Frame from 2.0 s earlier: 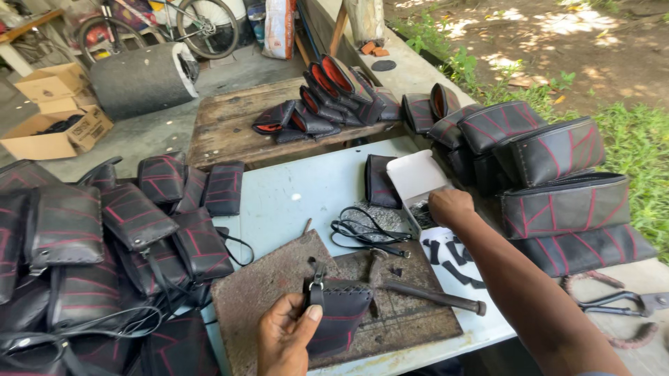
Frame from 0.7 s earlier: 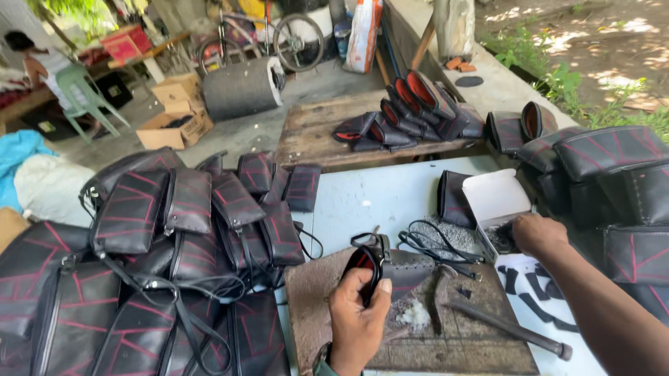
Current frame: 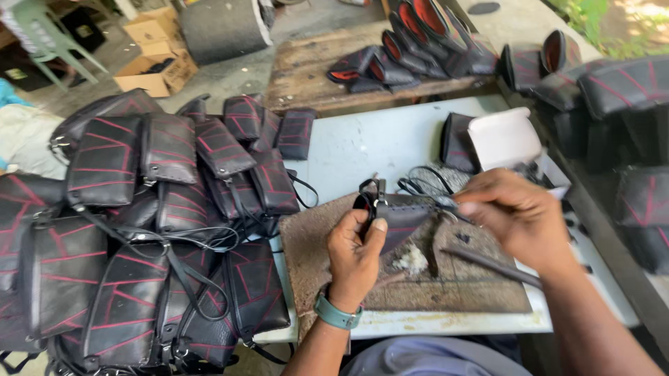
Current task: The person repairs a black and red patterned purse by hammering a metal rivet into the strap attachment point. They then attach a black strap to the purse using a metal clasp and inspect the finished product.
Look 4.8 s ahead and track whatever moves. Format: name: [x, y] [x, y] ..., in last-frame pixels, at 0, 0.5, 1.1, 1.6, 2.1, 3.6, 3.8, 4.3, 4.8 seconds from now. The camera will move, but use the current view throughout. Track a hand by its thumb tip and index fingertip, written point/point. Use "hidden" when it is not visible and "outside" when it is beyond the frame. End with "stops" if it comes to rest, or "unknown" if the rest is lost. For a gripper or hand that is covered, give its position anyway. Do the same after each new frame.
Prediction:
black purse with red pattern and wrist strap: [395, 223] [387, 223] [367, 235] [384, 275] outside [305, 361] [304, 367] [303, 359] [315, 357]
short metal rivet punch: hidden hidden hidden hidden [328, 264] [328, 264] [340, 262] [288, 294] [287, 322]
small metal rivet: [444, 202] [403, 238] [404, 255] hidden hidden hidden hidden hidden hidden
left hand: [382, 223]/[379, 230] [393, 243]/[394, 241] [398, 261]/[389, 260] [391, 280]/[381, 276] [302, 358]/[314, 355] [321, 323]/[300, 306] [346, 274]/[335, 263] [306, 291]/[302, 279] [315, 328]/[304, 316]
right hand: [465, 210]/[463, 202] [410, 242]/[436, 224] [408, 255]/[424, 203] [392, 275]/[403, 234] outside outside/[322, 358] outside/[316, 359] outside/[319, 354] outside/[319, 352]

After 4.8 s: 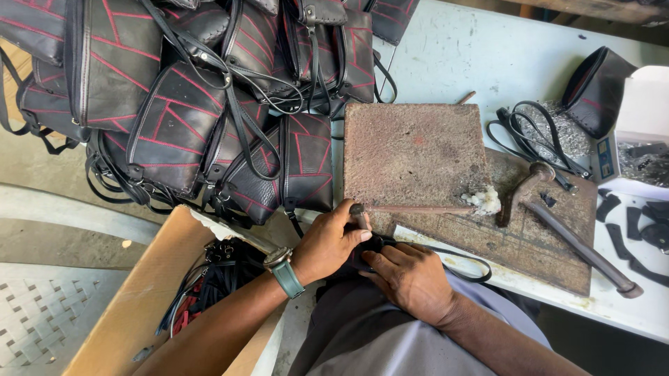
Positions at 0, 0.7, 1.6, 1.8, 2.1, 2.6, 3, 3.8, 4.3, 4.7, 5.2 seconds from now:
black purse with red pattern and wrist strap: [361, 259] [371, 256] [374, 256] [373, 255] [377, 255] [375, 248] [366, 263] [480, 182] [547, 137] [552, 165] [554, 170]
metal claw hammer: [567, 234] [567, 234] [473, 188] [599, 114] [442, 220] [573, 229] [607, 255] stops
short metal rivet punch: [360, 217] [367, 231] [374, 238] [374, 236] [379, 237] [360, 224] [362, 224] [398, 192] [431, 163] stops
left hand: [369, 233]/[361, 218] [369, 239]/[365, 227] [373, 241]/[376, 226] [373, 241]/[373, 223] [374, 243]/[367, 231] [369, 231]/[362, 216] [364, 234]/[357, 217] [419, 173]/[417, 148] [518, 131]/[498, 96] [512, 133]/[537, 129] [581, 192]/[575, 159]
right hand: [368, 280]/[366, 256] [462, 236]/[459, 225] [477, 208]/[478, 201] [578, 162]/[583, 169] [504, 217]/[509, 211] [564, 240]/[568, 213] [394, 294]/[388, 254] [561, 250]/[589, 208] [538, 212]/[534, 191] [528, 209]/[640, 143] [528, 196]/[594, 142]

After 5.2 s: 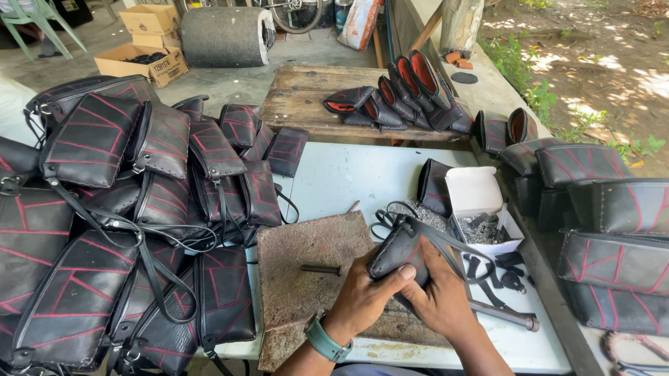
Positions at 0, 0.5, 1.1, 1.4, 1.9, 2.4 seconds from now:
black purse with red pattern and wrist strap: [402, 254] [392, 258] [425, 283] [418, 284] [377, 252] [427, 276]
left hand: [413, 270]/[410, 244] [396, 257]/[400, 246] [369, 302]/[376, 273] [358, 298]/[367, 272] [320, 267]/[323, 242] [375, 230]/[388, 222]
right hand: [396, 276]/[425, 226] [382, 301]/[417, 236] [495, 264]/[450, 228] [493, 234]/[486, 225] [528, 220]/[527, 206] [490, 247]/[505, 210]

